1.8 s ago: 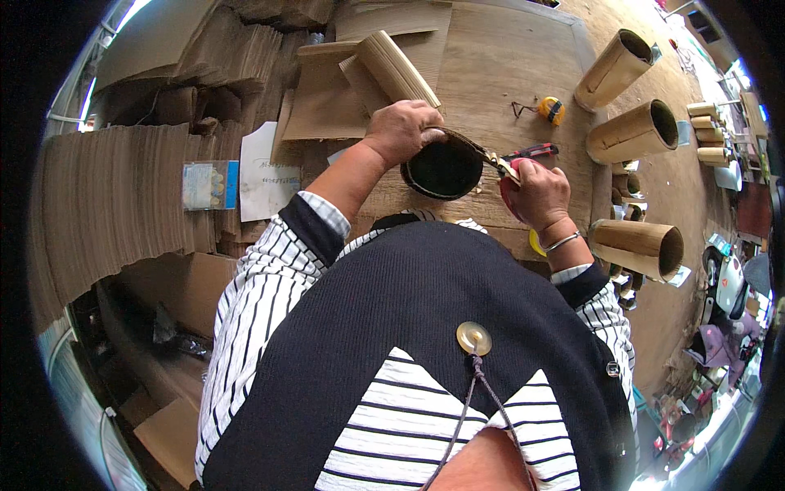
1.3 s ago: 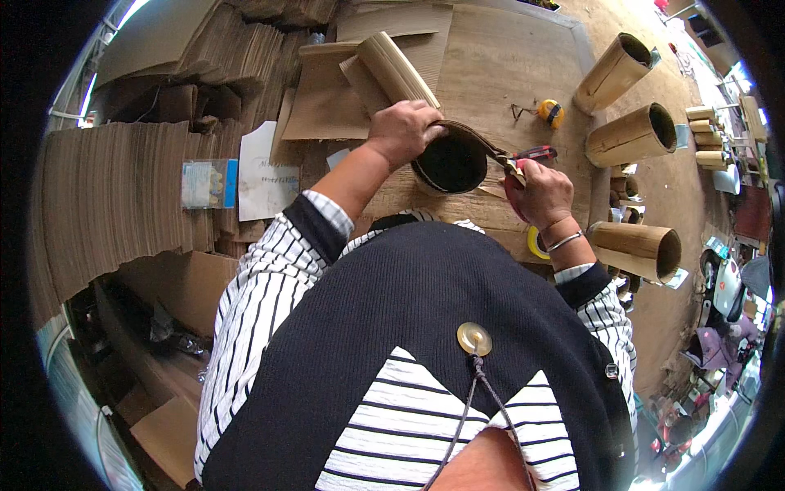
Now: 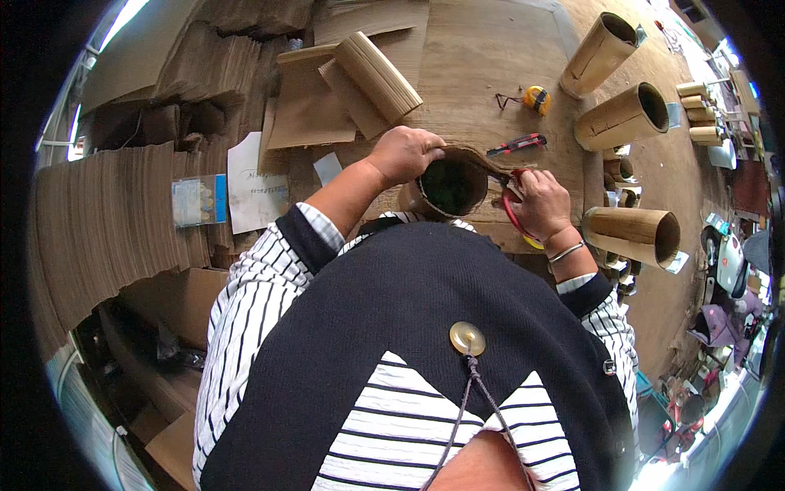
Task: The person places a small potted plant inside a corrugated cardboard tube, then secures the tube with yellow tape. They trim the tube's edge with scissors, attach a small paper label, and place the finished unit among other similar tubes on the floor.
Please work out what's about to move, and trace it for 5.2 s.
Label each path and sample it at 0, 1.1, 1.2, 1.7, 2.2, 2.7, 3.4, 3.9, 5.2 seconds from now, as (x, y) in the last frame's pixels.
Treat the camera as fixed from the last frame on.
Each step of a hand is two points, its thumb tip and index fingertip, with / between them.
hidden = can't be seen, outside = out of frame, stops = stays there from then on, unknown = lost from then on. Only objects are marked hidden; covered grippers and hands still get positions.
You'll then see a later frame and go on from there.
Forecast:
cardboard tube with plant: (446, 183) (433, 181) (429, 182) (433, 190) (431, 184) (434, 183) stops
red-handled scissors: (508, 188) (491, 175) (490, 175) (489, 176) (488, 177) (496, 182) (490, 166) (491, 157) (485, 149)
left hand: (442, 156)/(442, 146) (429, 152)/(435, 145) (427, 151)/(431, 143) (428, 160)/(437, 151) (414, 166)/(422, 152) (420, 159)/(426, 148) (416, 165)/(428, 151) (420, 163)/(429, 153) (411, 169)/(428, 145)
right hand: (502, 192)/(524, 188) (494, 181)/(507, 168) (493, 183)/(506, 173) (493, 186)/(499, 163) (497, 184)/(508, 173) (503, 178)/(511, 173) (496, 169)/(505, 155) (503, 157)/(509, 150) (498, 153)/(501, 148)

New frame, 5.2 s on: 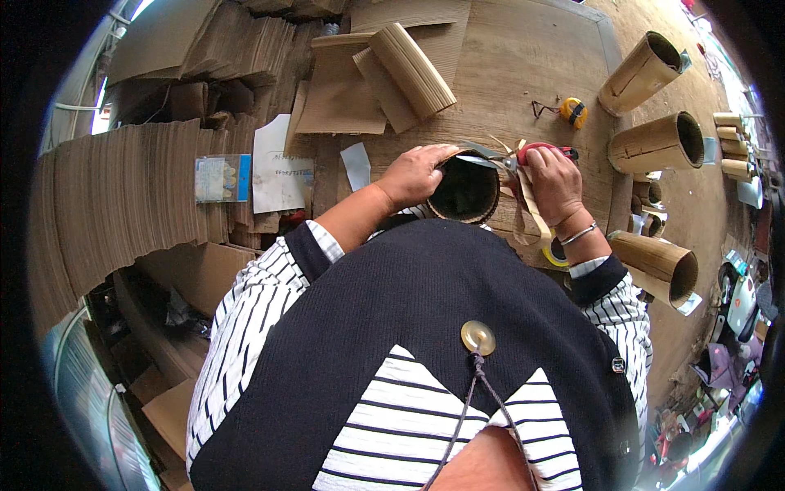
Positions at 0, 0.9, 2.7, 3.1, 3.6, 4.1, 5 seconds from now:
cardboard tube with plant: (462, 188) (434, 181) (450, 150) stops
red-handled scissors: (513, 160) (538, 221) (594, 200) stops
long curled cardboard strip: (534, 211) (542, 198) (406, 155) (354, 195) (367, 187) (362, 177) (375, 174)
left hand: (435, 171)/(455, 148) (405, 164)/(421, 145) (405, 131)/(412, 127) (360, 173)/(364, 168) (373, 168)/(378, 164) (374, 165)/(380, 161) (396, 199)/(411, 191)
right hand: (525, 166)/(530, 162) (528, 229)/(535, 236) (496, 193)/(492, 184) (488, 193)/(488, 189) (487, 188)/(486, 186) (488, 188)/(488, 184) (522, 190)/(528, 186)

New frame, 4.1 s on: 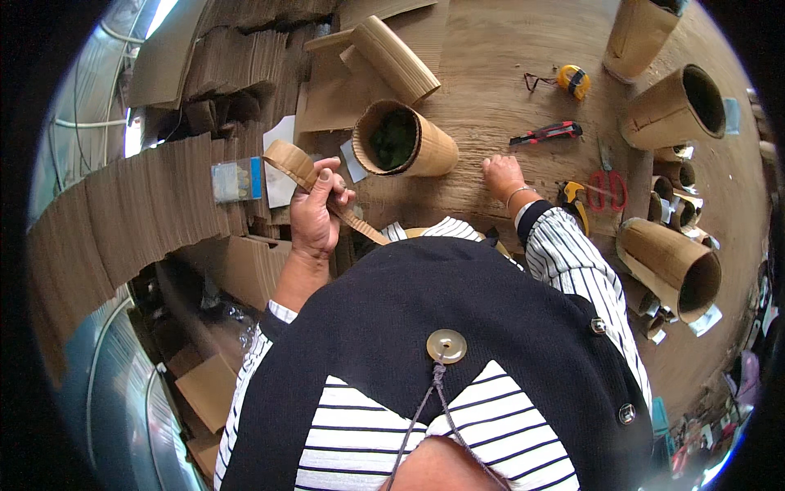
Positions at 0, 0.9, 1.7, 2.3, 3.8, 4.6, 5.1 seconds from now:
long curled cardboard strip: (314, 182) (324, 175) (425, 213) (400, 212) (446, 437) hidden hidden
short cardboard strip: hidden (503, 166) (519, 166) hidden (447, 452) hidden hidden
left hand: (325, 169)/(336, 163) (344, 199)/(361, 190) (420, 245)/(424, 240) (405, 239)/(410, 230) (516, 348)/(527, 339) (445, 280)/(452, 269) (371, 168)/(363, 160)
right hand: (491, 172)/(491, 168) (512, 173)/(520, 168) (524, 201)/(533, 200) (507, 163)/(512, 159) (444, 427)/(442, 428) (493, 336)/(496, 335) (524, 309)/(533, 304)

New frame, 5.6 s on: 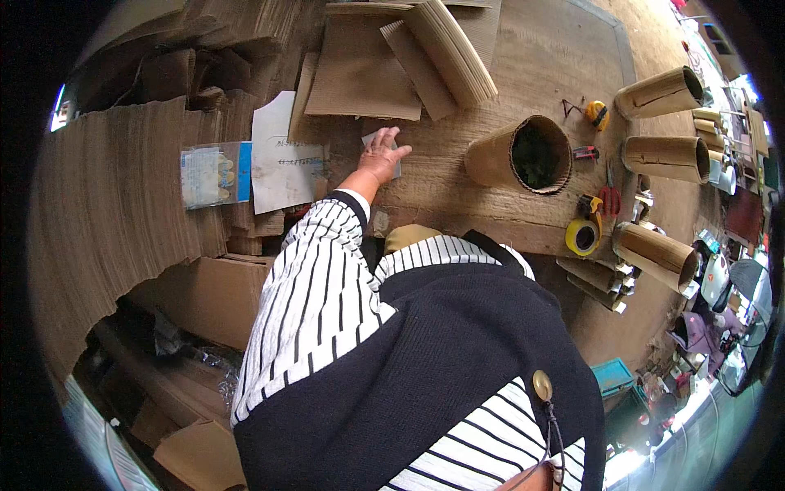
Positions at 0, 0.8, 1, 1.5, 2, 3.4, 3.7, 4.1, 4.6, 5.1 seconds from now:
cardboard tube with plant: (520, 155) (520, 155) (520, 155) (520, 155) (520, 155) (520, 155) (520, 155) (530, 169) (533, 181) (532, 182)
small white paper label: (383, 155) (577, 257) (572, 276) (551, 268) (567, 278) (591, 272) (611, 280) (588, 304) (593, 187) (571, 188)
left hand: (388, 164)/(404, 149) (519, 182)/(521, 159) (533, 213)/(538, 195) (518, 221)/(523, 211) (524, 221)/(513, 210) (524, 260)/(521, 253) (548, 187)/(552, 177) (531, 166)/(557, 149) (531, 165)/(550, 160) (533, 168)/(557, 162)
right hand: (534, 312)/(538, 306) (550, 222)/(565, 189) (542, 218)/(554, 209) (527, 237)/(537, 227) (544, 229)/(555, 228) (566, 261)/(588, 217) (577, 269)/(590, 243) (565, 286)/(566, 277) (575, 176)/(582, 174) (548, 190)/(554, 199)

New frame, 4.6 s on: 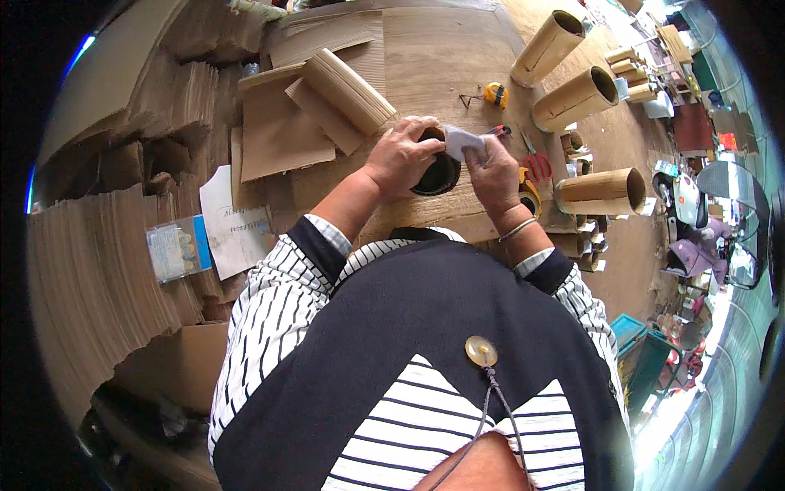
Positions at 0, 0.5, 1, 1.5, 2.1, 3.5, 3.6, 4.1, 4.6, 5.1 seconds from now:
cardboard tube with plant: (432, 169) (425, 170) (439, 165) (437, 156) (456, 148) (518, 48) (507, 42) (516, 47) (531, 53) (518, 55)
small white paper label: (464, 144) (467, 159) (461, 162) (433, 151) (453, 108) (523, 8) (514, 2) (520, 11) (527, 19) (522, 3)
cardboard tube with plant: (575, 99) (575, 99) (575, 99) (575, 99) (575, 99) (575, 99) (575, 99) (576, 100) (589, 130) (612, 256)
cardboard tube with plant: (600, 191) (600, 191) (600, 191) (600, 191) (600, 191) (596, 200) (595, 189) (578, 150) (582, 176) (581, 297)
left hand: (430, 158)/(442, 146) (431, 160)/(449, 145) (428, 157)/(449, 140) (399, 182)/(402, 172) (425, 140)/(424, 135) (510, 27)/(535, 18) (510, 28)/(536, 23) (525, 39)/(529, 36) (527, 54)/(523, 46) (521, 34)/(519, 22)
right hand: (468, 149)/(476, 145) (457, 175)/(468, 181) (448, 175)/(460, 187) (480, 254)/(481, 253) (549, 249)/(550, 244) (604, 199)/(604, 180) (610, 187)/(605, 170) (603, 130)/(603, 109) (610, 163)/(606, 157) (618, 294)/(619, 289)

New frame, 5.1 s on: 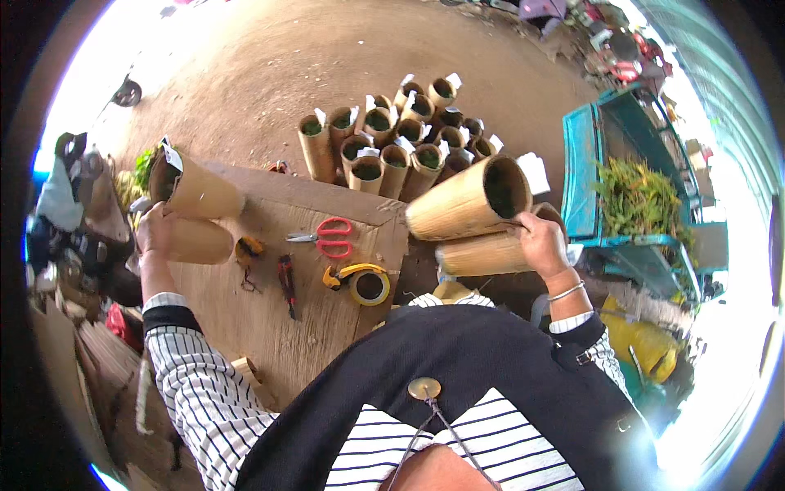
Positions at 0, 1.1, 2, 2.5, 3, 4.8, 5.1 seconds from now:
cardboard tube with plant: (190, 239) (489, 64) (505, 38) (475, 28) (433, 15) outside outside
small white paper label: (140, 205) outside (485, 12) (447, 11) (405, 9) outside outside
cardboard tube with plant: (196, 187) (504, 35) (512, 22) (466, 6) outside outside outside
cardboard tube with plant: (469, 199) (579, 171) (573, 73) (540, 29) outside outside outside
cardboard tube with plant: (497, 252) (582, 206) (593, 94) (559, 41) (514, 5) outside outside
left hand: (173, 215)/(162, 206) (485, 32)/(468, 21) (507, 30)/(500, 30) (469, 19)/(463, 19) (423, 8)/(418, 11) outside outside
right hand: (518, 226)/(513, 219) (595, 188)/(599, 192) (583, 76)/(582, 77) (539, 21)/(539, 21) outside outside outside

